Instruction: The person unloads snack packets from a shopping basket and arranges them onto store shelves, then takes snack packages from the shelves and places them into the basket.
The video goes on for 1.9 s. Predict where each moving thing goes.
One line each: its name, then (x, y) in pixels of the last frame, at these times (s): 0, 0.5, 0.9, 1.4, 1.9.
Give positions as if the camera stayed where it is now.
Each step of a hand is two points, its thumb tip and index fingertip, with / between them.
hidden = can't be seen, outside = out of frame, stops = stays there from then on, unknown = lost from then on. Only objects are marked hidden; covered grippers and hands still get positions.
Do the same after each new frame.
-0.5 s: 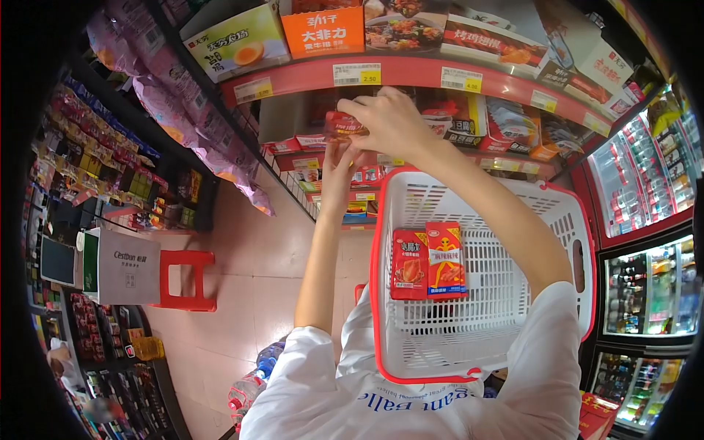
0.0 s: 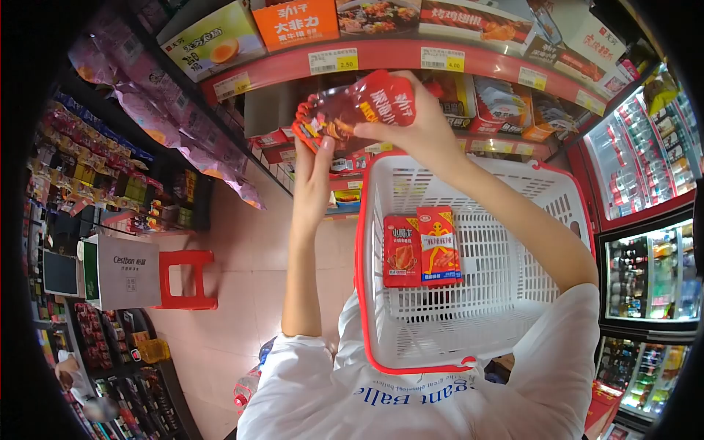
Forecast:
bunch of red snack packets: (354, 111) (456, 236) (436, 309) (438, 306) (437, 303)
left hand: (328, 138)/(316, 119) (427, 263)/(412, 217) (415, 325)/(398, 299) (430, 312)/(425, 288) (433, 308)/(427, 283)
right hand: (360, 131)/(378, 88) (473, 258)/(462, 207) (451, 320)/(437, 290) (429, 307)/(421, 297) (443, 311)/(452, 297)

